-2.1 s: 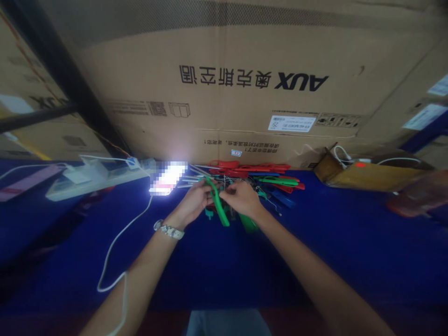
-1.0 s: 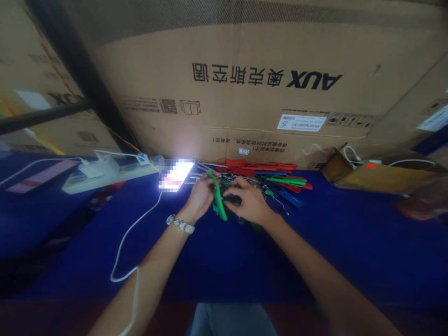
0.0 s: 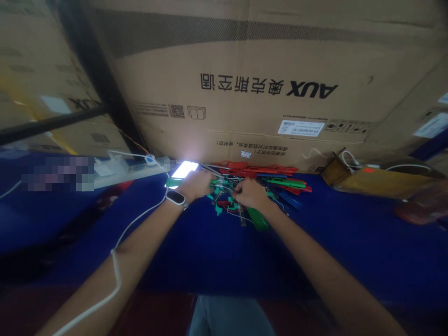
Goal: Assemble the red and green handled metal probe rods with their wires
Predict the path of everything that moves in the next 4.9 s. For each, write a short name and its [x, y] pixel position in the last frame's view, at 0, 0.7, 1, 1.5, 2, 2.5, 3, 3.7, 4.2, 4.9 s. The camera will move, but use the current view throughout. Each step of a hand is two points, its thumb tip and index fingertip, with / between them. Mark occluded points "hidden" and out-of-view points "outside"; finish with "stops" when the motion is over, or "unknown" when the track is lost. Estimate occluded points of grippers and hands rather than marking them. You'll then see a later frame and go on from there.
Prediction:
green plastic handle shell: [179, 183] [187, 166] [197, 160] [222, 165] [249, 188] [280, 178] hidden hidden hidden hidden
left hand: [212, 190]/[212, 186] [222, 169]/[226, 168] [224, 164]/[230, 166] [229, 169]/[231, 168] [235, 157]/[241, 170] [260, 164]/[260, 166] [238, 161]/[240, 163] [212, 167]/[219, 166] [220, 165]/[222, 167] [218, 165]/[220, 165]
right hand: [234, 195]/[234, 195] [247, 164]/[248, 170] [252, 166]/[252, 168] [245, 178]/[245, 168] [247, 199]/[246, 194] [289, 183]/[290, 178] [277, 170]/[274, 171] [254, 166]/[248, 163] [250, 170]/[247, 169] [242, 166]/[238, 159]

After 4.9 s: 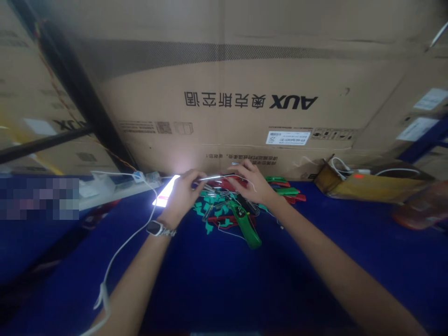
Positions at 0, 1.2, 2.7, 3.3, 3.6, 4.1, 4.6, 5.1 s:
metal probe rod with white wire: [212, 177] [219, 190] [220, 195] [220, 198] [216, 200] [216, 198] [218, 200] [221, 201]
left hand: [206, 180]/[208, 179] [212, 193]/[216, 191] [216, 198]/[225, 195] [215, 198]/[223, 196] [215, 199]/[216, 201] [220, 199]/[221, 198] [222, 202]/[222, 202] [221, 204]/[225, 200]
right hand: [231, 179]/[226, 173] [232, 195]/[231, 195] [230, 199]/[227, 199] [226, 200]/[224, 201] [223, 202]/[220, 204] [226, 200]/[223, 202] stops

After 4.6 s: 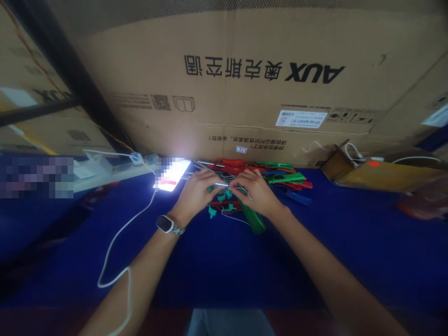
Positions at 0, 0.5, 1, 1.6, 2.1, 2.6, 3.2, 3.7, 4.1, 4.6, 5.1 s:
metal probe rod with white wire: [222, 185] [224, 185] [225, 192] [222, 192] [221, 196] [225, 192] [224, 190] [226, 187] [228, 186] [230, 185] hidden
left hand: [226, 187]/[225, 186] [225, 189]/[229, 185] [226, 195]/[232, 194] [223, 195]/[226, 195] [223, 200]/[228, 201] [224, 192]/[232, 193] [229, 195]/[234, 189] [227, 187]/[238, 182] [227, 186]/[231, 189] [229, 186]/[223, 194] [230, 189]/[226, 195]
right hand: [229, 188]/[231, 189] [230, 188]/[229, 186] [230, 193]/[232, 197] [227, 195]/[225, 196] [228, 197]/[229, 200] [230, 195]/[233, 199] [227, 193]/[229, 194] [230, 188]/[231, 192] [229, 182]/[231, 190] [244, 174]/[238, 177] [239, 147]/[226, 158]

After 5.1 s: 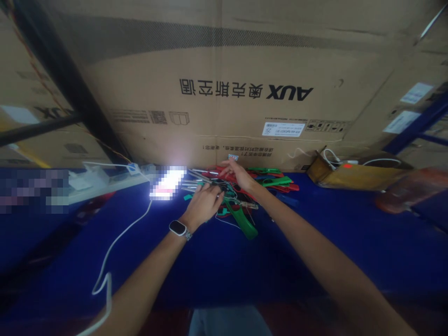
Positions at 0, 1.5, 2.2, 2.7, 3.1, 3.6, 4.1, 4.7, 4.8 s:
red pistol-grip handle shell: hidden [237, 180] [251, 192] [248, 190] [253, 189] [255, 192] [265, 200] stops
metal probe rod with white wire: hidden hidden hidden hidden hidden hidden [217, 204] [211, 188] [211, 187]
left hand: [223, 194]/[220, 200] [219, 186]/[226, 179] [229, 191]/[231, 190] [224, 185]/[227, 188] [236, 187]/[241, 183] [216, 189]/[223, 188] [213, 205]/[215, 203] [209, 190]/[212, 187] [208, 190]/[211, 186]
right hand: [230, 155]/[219, 166] [222, 199]/[220, 202] [263, 207]/[264, 207] [256, 189]/[257, 194] [259, 178]/[259, 184] [254, 199]/[255, 190] [235, 203]/[226, 198] [237, 193]/[235, 192] [237, 193]/[235, 190]

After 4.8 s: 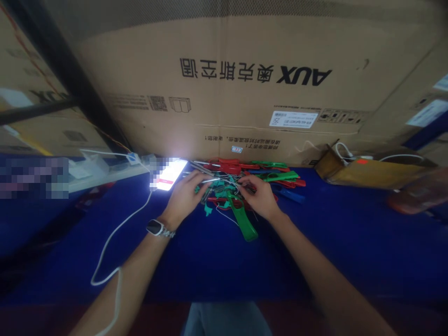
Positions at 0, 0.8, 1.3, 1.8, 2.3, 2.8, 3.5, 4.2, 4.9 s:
green pistol-grip handle: [244, 222] [244, 222] [244, 222] [242, 222] [239, 188] [240, 184] stops
red plastic handle shell: [223, 201] [223, 201] [223, 201] [223, 201] [223, 201] [229, 207] [220, 204] [225, 208] [229, 206]
metal probe rod with white wire: [213, 180] [216, 191] [218, 185] [206, 185] [210, 176] hidden hidden hidden hidden
left hand: [210, 183]/[213, 179] [211, 190]/[219, 188] [215, 185]/[219, 185] [203, 185]/[207, 185] [211, 178]/[212, 177] [213, 187]/[220, 178] [210, 202]/[219, 200] [224, 208]/[226, 208] [227, 209]/[226, 205]
right hand: [240, 187]/[238, 184] [225, 198]/[225, 190] [232, 186]/[230, 178] [234, 206]/[241, 197] [240, 191]/[242, 191] [229, 209]/[230, 203] [226, 208]/[227, 207] [228, 212]/[228, 209] [235, 212]/[235, 206]

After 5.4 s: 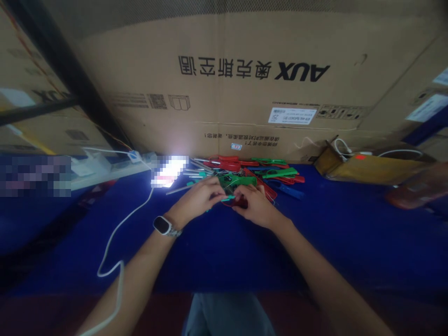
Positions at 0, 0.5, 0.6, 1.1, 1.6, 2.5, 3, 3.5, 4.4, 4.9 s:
green pistol-grip handle: [241, 181] [241, 181] [241, 181] [241, 181] [241, 181] [241, 181] [241, 181] [241, 181] [241, 181] [222, 182]
red plastic handle shell: [234, 203] [229, 207] [228, 208] [236, 198] [230, 172] [227, 156] hidden hidden hidden hidden
red pistol-grip handle shell: [268, 191] [268, 191] [268, 191] [268, 191] [268, 191] [268, 191] [263, 183] [265, 165] [225, 162] hidden
small teal plastic trigger: [228, 199] [220, 193] [220, 194] hidden hidden hidden hidden hidden hidden hidden
left hand: [225, 196]/[224, 198] [218, 187]/[221, 185] [220, 186]/[222, 188] [226, 197]/[229, 193] [218, 169]/[225, 167] [218, 160]/[218, 157] [240, 172]/[240, 175] [247, 164]/[247, 158] [208, 165]/[210, 163] [206, 185]/[203, 184]
right hand: [234, 207]/[235, 200] [235, 213]/[234, 214] [235, 215]/[233, 215] [237, 205]/[236, 200] [228, 191]/[223, 188] [236, 162]/[233, 159] [262, 189]/[265, 185] [266, 175]/[262, 173] [238, 170]/[236, 170] [230, 186]/[228, 179]

